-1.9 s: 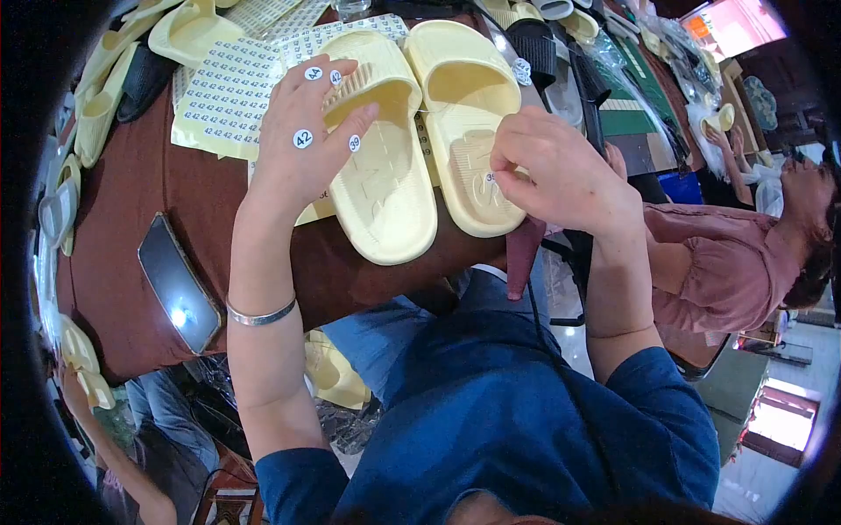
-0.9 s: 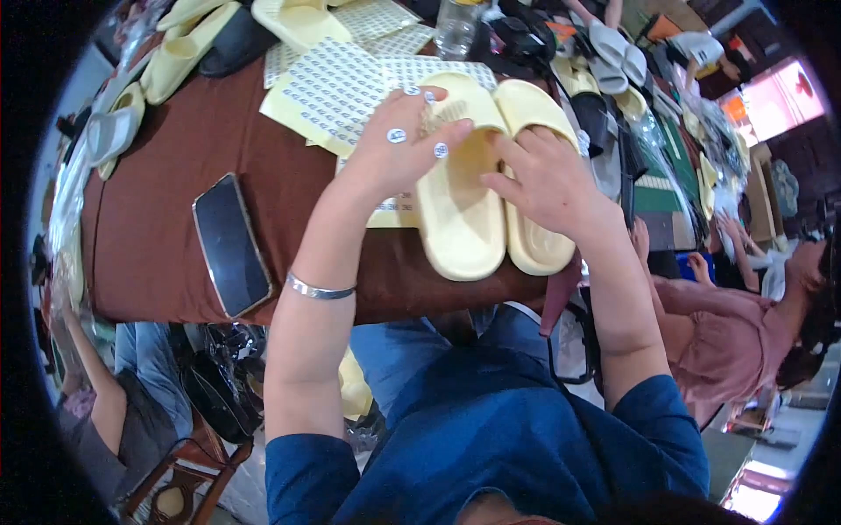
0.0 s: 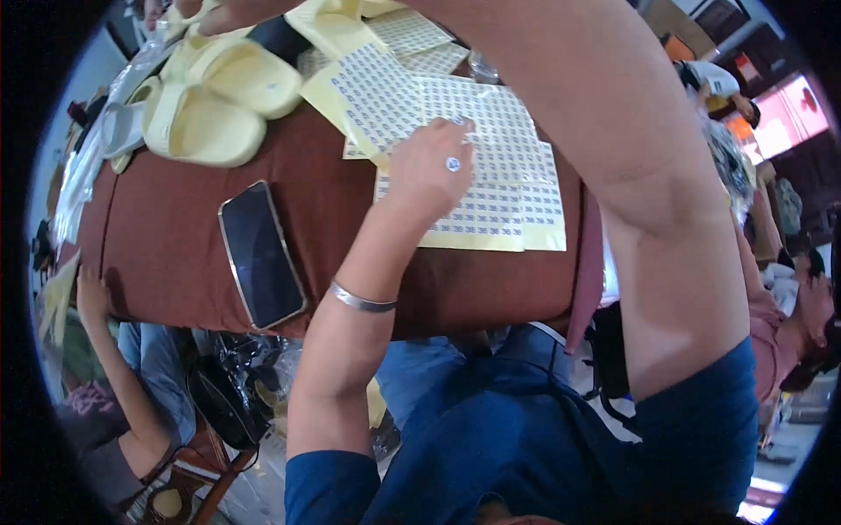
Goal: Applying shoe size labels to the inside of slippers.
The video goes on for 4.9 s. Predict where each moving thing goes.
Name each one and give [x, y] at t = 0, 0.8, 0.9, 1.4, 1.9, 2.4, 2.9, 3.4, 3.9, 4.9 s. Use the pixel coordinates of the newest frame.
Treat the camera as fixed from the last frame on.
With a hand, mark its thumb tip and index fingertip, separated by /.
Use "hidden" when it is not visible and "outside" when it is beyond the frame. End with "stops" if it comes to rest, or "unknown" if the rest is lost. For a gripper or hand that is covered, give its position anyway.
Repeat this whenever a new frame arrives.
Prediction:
black slipper: hidden [645, 195] [645, 195] [642, 181] [613, 169] [645, 163] [551, 169] [506, 203] [519, 208] [519, 208]
black slipper: hidden [606, 153] [606, 153] [606, 153] [655, 165] [704, 187] [639, 171] [596, 233] stops
round size 39 sticker: hidden [431, 177] [429, 184] [420, 186] [427, 178] [428, 147] [449, 154] [439, 141] [446, 163] [483, 184]
round size 44 sticker: hidden [424, 119] [425, 124] [416, 123] [421, 119] [428, 106] [437, 107] [447, 108] [457, 117] [488, 124]
left hand: [467, 151]/[467, 133] [444, 156]/[424, 123] [443, 161]/[426, 128] [436, 163]/[423, 131] [434, 154]/[427, 128] [434, 126]/[426, 114] [508, 133]/[495, 115] [488, 126]/[450, 110] [479, 140]/[462, 110] [503, 163]/[512, 133]
right hand: [251, 6]/outside [651, 195]/[653, 198] [638, 210]/[641, 213] [622, 188]/[631, 183] [633, 166]/[639, 158] [693, 183]/[698, 157] [619, 160]/[621, 131] [616, 203]/[613, 183] [616, 226]/[625, 216] [618, 217]/[627, 214]

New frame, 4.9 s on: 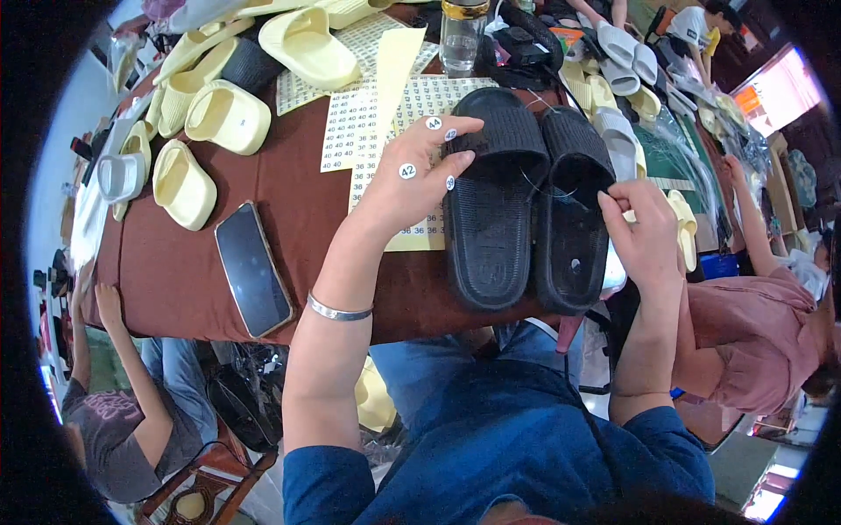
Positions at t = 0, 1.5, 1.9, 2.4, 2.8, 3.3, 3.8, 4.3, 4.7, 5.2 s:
black slipper: [491, 199] [491, 199] [491, 199] [491, 199] [491, 199] [491, 199] [480, 193] [330, 151] [135, 231] [144, 227]
black slipper: [573, 210] [573, 210] [573, 210] [573, 210] [573, 210] [573, 210] [573, 210] [381, 132] [146, 164] [154, 148]
round size 39 sticker: [451, 182] [450, 195] [450, 196] [449, 199] [448, 200] [450, 195] [527, 239] [321, 146] [370, 186] [421, 227]
round size 44 sticker: [434, 123] [592, 271] [585, 266] [582, 266] [580, 265] [580, 265] [580, 265] [360, 213] hidden hidden
right hand: [601, 200]/[612, 196] [593, 273]/[596, 269] [580, 273]/[582, 267] [582, 270]/[585, 263] [589, 273]/[583, 259] [603, 268]/[594, 251] [598, 244]/[604, 214] [611, 239]/[616, 214] [589, 244]/[596, 221] [620, 226]/[622, 217]

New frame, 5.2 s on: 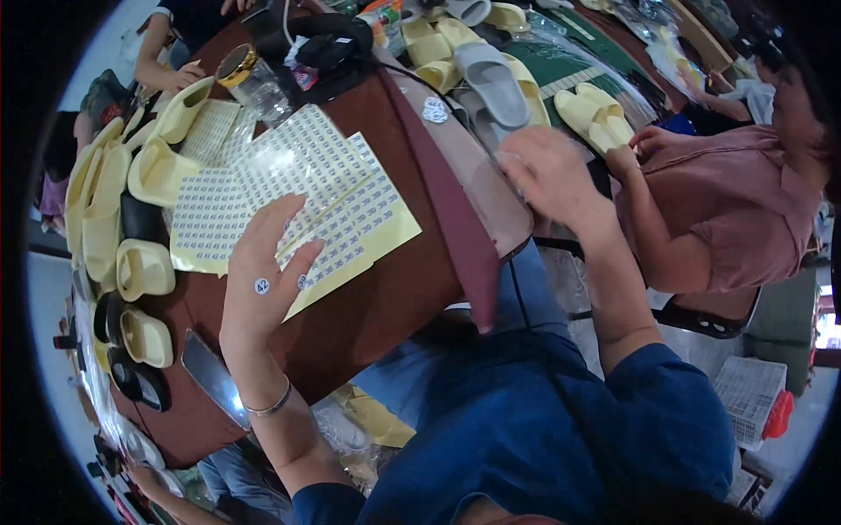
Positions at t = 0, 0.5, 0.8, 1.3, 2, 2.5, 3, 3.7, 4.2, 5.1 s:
light grey slipper: [493, 84] [495, 76] [493, 73] [485, 44] [326, 144] [327, 225] [335, 243] [321, 239] stops
light grey slipper: hidden hidden hidden [546, 7] [243, 145] [370, 108] [409, 223] stops
round size 39 sticker: [302, 281] hidden hidden hidden [304, 280] [233, 259] [294, 246] hidden hidden hidden
round size 42 sticker: hidden hidden hidden hidden hidden hidden [441, 289] [441, 289] [446, 284] [453, 277]
left hand: [309, 242]/[297, 200] [288, 237]/[276, 212] [290, 243]/[277, 216] [286, 230]/[279, 206] [326, 256]/[301, 166] [231, 214]/[255, 195] [286, 211]/[271, 187] [437, 275]/[443, 256] [427, 262]/[428, 247] [422, 264]/[437, 239]
right hand: [511, 162]/[510, 151] [502, 105]/[504, 104] [458, 94]/[458, 72] [488, 9]/outside unknown

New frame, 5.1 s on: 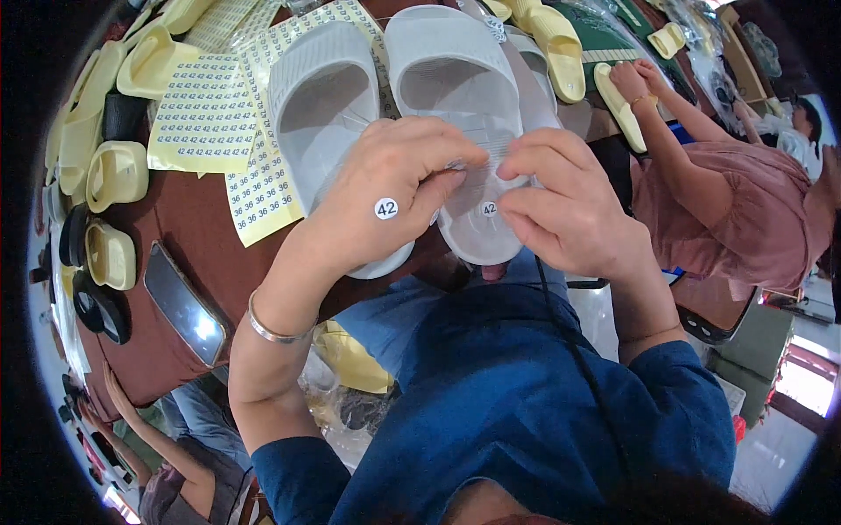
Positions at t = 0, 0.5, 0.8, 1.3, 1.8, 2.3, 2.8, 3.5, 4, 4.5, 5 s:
light grey slipper: [331, 138] [331, 138] [340, 146] [326, 124] [98, 286] [56, 227] [56, 227] [56, 227] hidden hidden hidden
light grey slipper: [456, 131] [456, 131] [456, 131] [439, 117] [97, 250] hidden hidden hidden hidden hidden hidden
pale yellow slipper: hidden hidden hidden hidden hidden hidden [666, 90] [666, 90] [542, 12] [563, 16] outside
pale yellow slipper: hidden hidden hidden hidden hidden hidden [578, 22] [578, 22] [578, 22] outside outside
round size 39 sticker: hidden hidden hidden hidden [72, 280] hidden hidden hidden hidden hidden [375, 130]
round size 42 sticker: [489, 207] [489, 212] [488, 210] [446, 220] hidden hidden hidden hidden hidden hidden hidden
left hand: [450, 187]/[474, 162] [442, 163]/[452, 141] [405, 111]/[394, 48] [382, 79]/[351, 6] unknown
right hand: [515, 212]/[512, 203] [503, 217]/[507, 206] [513, 169]/[524, 160] [520, 137]/[517, 114] [521, 137]/[516, 122] [504, 140]/[504, 129] [510, 152]/[519, 142] [525, 51]/[532, 32] [551, 38]/[560, 33] [583, 5]/[586, 6] unknown

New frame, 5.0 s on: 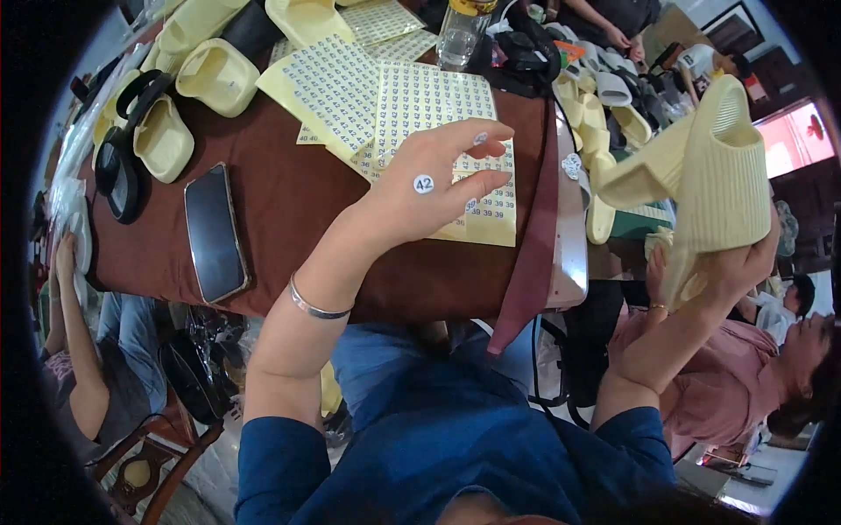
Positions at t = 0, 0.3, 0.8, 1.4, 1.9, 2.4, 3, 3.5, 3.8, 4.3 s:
pale yellow slipper: [720, 184] [631, 226] [470, 192] [500, 206] [485, 201] [449, 178] [465, 195] stops
pale yellow slipper: [647, 171] [631, 181] [595, 206] [587, 188] [603, 186] [543, 210] [538, 221] [544, 223] stops
round size 39 sticker: [472, 205] [451, 174] [431, 144] [448, 194] [465, 189] [429, 151] [446, 194] [462, 216] [472, 230] [470, 227]
left hand: [499, 178]/[504, 132] [497, 155]/[507, 115] [464, 118]/[438, 74] [476, 171]/[469, 113] [467, 167]/[473, 122] [425, 131]/[416, 79] [460, 164]/[472, 121] [476, 197]/[511, 147] [483, 207]/[511, 145] [490, 206]/[507, 143]
right hand: [748, 210]/[760, 188] [675, 217]/[689, 188] [531, 184]/[548, 145] [631, 194]/[617, 178] [638, 190]/[638, 171] [579, 158]/[577, 141] [582, 186]/[587, 171] [481, 232]/[475, 208] [500, 228]/[492, 200] [489, 241]/[486, 223]

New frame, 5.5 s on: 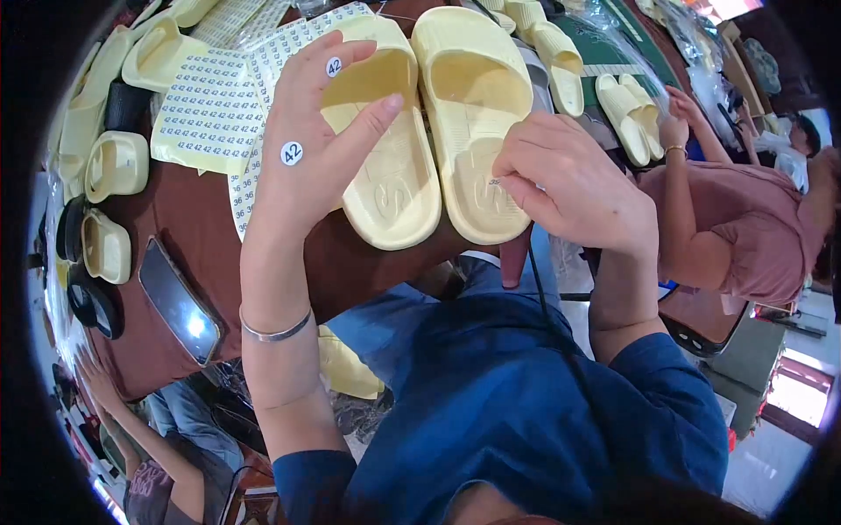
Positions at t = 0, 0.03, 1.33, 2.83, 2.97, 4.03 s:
pale yellow slipper: [378, 131] [378, 131] [378, 131] [359, 134] [362, 131] [51, 229]
pale yellow slipper: [474, 125] [474, 125] [474, 125] [467, 110] [481, 110] [80, 186]
round size 39 sticker: [495, 181] [496, 181] [494, 181] [504, 167] [514, 167] [83, 217]
left hand: [391, 104]/[370, 52] [391, 104]/[370, 53] [394, 104]/[374, 52] [344, 80]/[325, 53] [361, 61]/[339, 44] [338, 72]/[340, 53]
right hand: [510, 183]/[512, 175] [510, 183]/[512, 175] [513, 177]/[504, 150] [461, 57]/[402, 47] [456, 57]/[412, 53] unknown

